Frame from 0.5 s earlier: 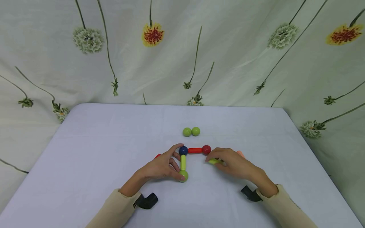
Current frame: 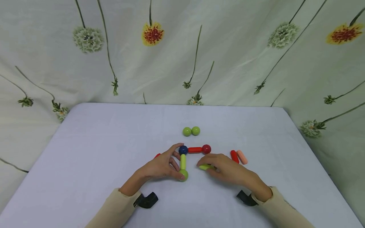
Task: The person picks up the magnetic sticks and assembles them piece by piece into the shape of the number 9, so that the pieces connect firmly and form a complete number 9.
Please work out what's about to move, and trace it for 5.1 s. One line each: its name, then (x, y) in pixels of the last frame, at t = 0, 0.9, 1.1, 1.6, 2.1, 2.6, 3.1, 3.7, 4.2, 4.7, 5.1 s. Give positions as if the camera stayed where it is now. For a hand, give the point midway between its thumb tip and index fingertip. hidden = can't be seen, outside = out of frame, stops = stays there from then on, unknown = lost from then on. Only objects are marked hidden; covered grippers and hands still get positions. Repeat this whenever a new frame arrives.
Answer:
yellow-green magnetic stick: (205, 167) (197, 174) stops
green magnetic ball: (196, 130) (196, 130) (196, 130) (196, 130) (196, 130) (196, 130) (196, 130) (196, 131) (197, 132) (201, 134) (210, 137)
left hand: (177, 160) (177, 159) (177, 160) (180, 171) (181, 178) stops
right hand: (195, 168) (187, 175) (186, 176) (187, 175) (189, 174) (193, 151) (191, 131) (189, 131) (189, 133) (192, 135) (199, 138)

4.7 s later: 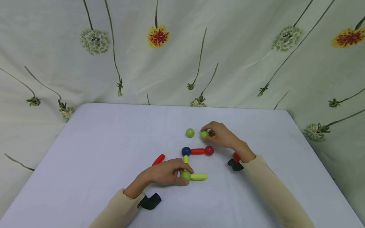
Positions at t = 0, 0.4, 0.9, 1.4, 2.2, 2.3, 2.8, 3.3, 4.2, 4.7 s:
green magnetic ball: (204, 135) (213, 139) (218, 154) (216, 171) (212, 176) stops
right hand: (195, 136) (202, 139) (206, 156) (204, 174) (200, 179) (200, 179) (209, 169) (218, 162) (227, 157) (224, 158)

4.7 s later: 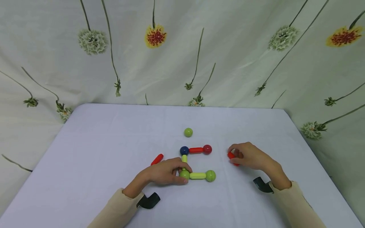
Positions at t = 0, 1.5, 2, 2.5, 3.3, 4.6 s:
red magnetic stick: (233, 158) (216, 158) (211, 161) (210, 161) (210, 161) (209, 157)
right hand: (222, 157) (207, 155) (202, 158) (202, 152) (202, 153) (210, 149)

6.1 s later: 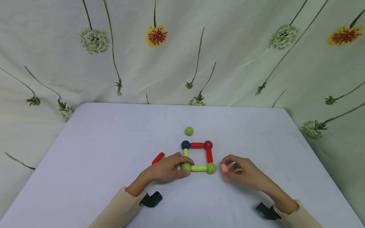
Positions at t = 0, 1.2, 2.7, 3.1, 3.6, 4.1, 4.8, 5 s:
pink magnetic stick: (225, 170) (214, 180) stops
green magnetic ball: (189, 131) (189, 131) (189, 131) (188, 131) (190, 130) (196, 128) (215, 162) (221, 172)
right hand: (215, 170) (205, 171) (182, 130) (182, 131) (182, 132) (188, 130) (205, 161) (210, 174)

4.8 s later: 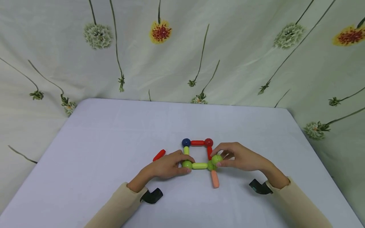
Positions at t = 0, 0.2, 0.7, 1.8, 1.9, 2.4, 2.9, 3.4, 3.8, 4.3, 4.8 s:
yellow-green magnetic stick: (200, 166) (200, 166) (200, 166) (199, 163) (199, 162) (199, 162) (199, 161) (199, 161) (199, 161) (199, 159) (199, 157)
green magnetic ball: (212, 166) (212, 166) (212, 166) (212, 163) (212, 162) (211, 162) (211, 161) (211, 161) (211, 161) (211, 159) (211, 158)
pink magnetic stick: (215, 179) (215, 179) (215, 179) (213, 171) (214, 170) (214, 174) (214, 174) (214, 174) (214, 174) (213, 172) (213, 170)
green magnetic ball: (217, 160) (223, 171) (223, 195) (217, 190) (217, 189) (216, 189) (216, 189) (216, 189) (216, 189) (215, 186) (214, 184)
red magnetic stick: (159, 155) (159, 155) (159, 155) (159, 155) (159, 155) (159, 155) (160, 155) (160, 155) (160, 155) (171, 168) (196, 184)
magnetic ball-and-stick assembly: (186, 142) (186, 142) (186, 142) (187, 140) (187, 139) (186, 139) (187, 139) (187, 139) (187, 139) (187, 137) (187, 135)
left hand: (185, 167) (185, 167) (185, 167) (184, 163) (184, 163) (184, 160) (176, 153) (157, 154) (155, 155) (165, 167) (190, 184)
right hand: (207, 160) (212, 173) (212, 198) (206, 194) (206, 194) (207, 159) (203, 156) (203, 156) (203, 156) (202, 154) (202, 152)

